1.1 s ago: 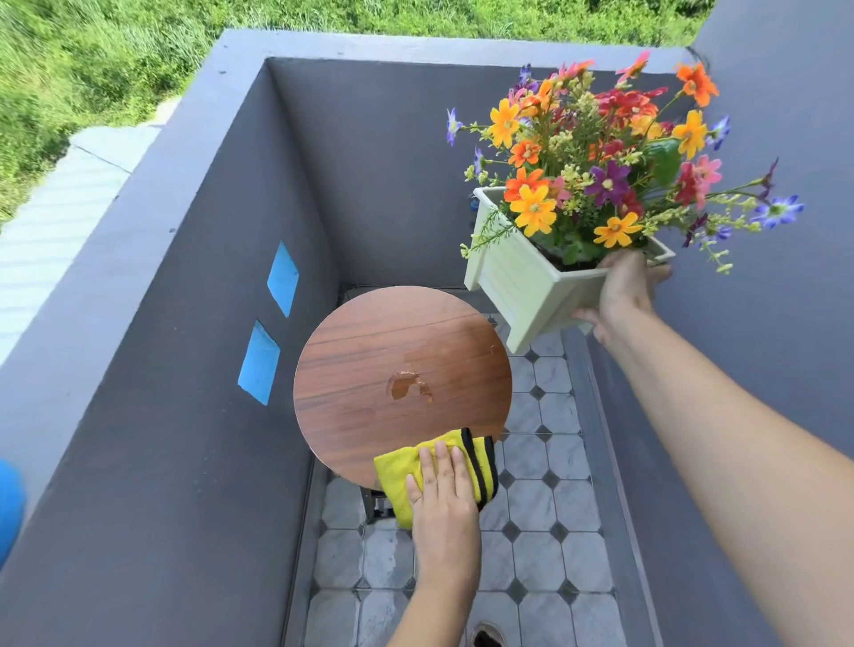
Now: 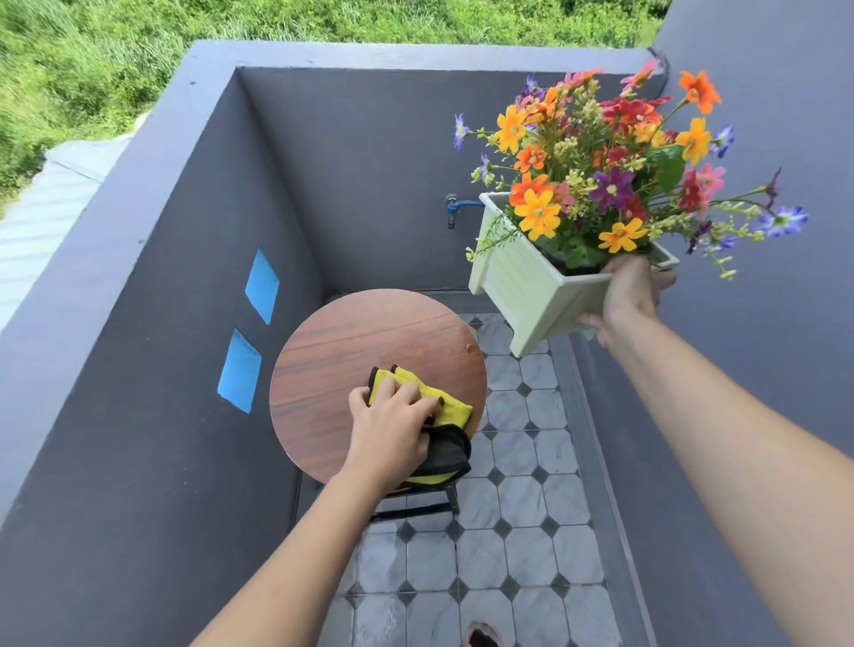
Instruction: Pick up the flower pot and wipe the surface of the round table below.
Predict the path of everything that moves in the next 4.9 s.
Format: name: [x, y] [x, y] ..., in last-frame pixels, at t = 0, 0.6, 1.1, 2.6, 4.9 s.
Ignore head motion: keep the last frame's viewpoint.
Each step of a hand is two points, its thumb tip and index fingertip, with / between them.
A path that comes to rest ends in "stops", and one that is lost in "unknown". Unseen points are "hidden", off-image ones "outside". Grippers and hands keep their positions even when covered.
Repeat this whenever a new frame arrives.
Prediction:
white flower pot with colorful flowers: [580, 232] [584, 232] [585, 237] [617, 232] [371, 322]
yellow cloth with black trim: [422, 424] [406, 431] [307, 407] [386, 320] [312, 397]
left hand: [408, 434]/[433, 411] [449, 436]/[431, 433] [335, 383]/[314, 363] [415, 307]/[401, 285] [315, 339]/[314, 320]
right hand: [611, 272]/[633, 271] [606, 275]/[625, 277] [616, 277]/[622, 276] [643, 273]/[660, 275] [473, 304]/[449, 307]

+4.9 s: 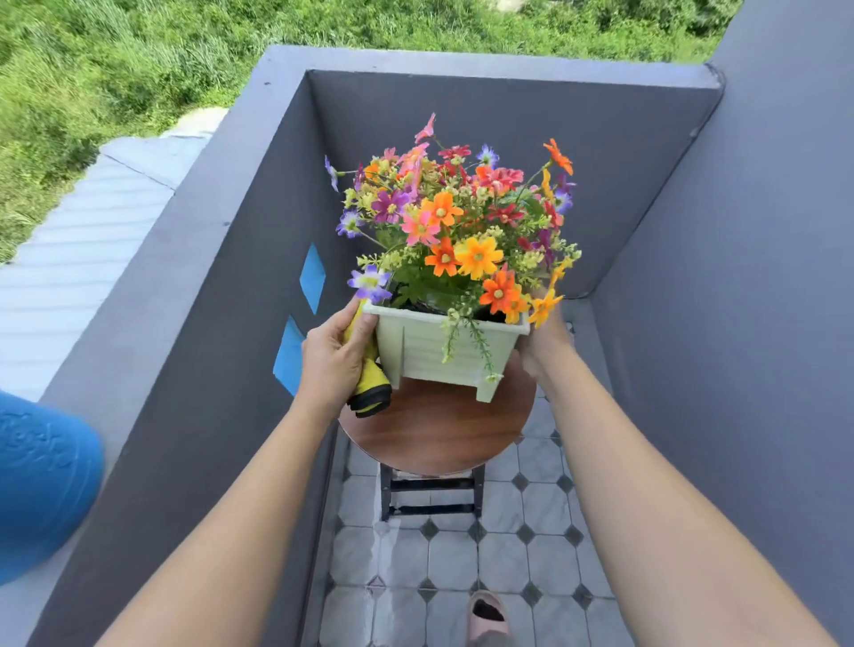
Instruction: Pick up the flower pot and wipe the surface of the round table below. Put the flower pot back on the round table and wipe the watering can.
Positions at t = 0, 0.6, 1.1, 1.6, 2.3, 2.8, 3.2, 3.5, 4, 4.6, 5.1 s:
white flower pot with colorful flowers: [448, 283] [440, 300] [416, 325] [429, 319] stops
yellow cloth with black trim: [366, 367] [353, 389] [336, 421] [324, 451] outside outside outside outside outside outside [625, 415]
blue watering can: [37, 480] [37, 480] [37, 480] [37, 480] [37, 480] [37, 480] [21, 444] [35, 439] outside [575, 177] [581, 421]
left hand: [374, 309]/[370, 294] [363, 326]/[372, 326] [342, 365]/[348, 370] [335, 426]/[327, 402] outside outside outside outside outside outside [639, 371]/[612, 385]
right hand: [527, 287]/[502, 289] [530, 338]/[530, 326] [497, 347]/[505, 335] [489, 445]/[489, 425] unknown

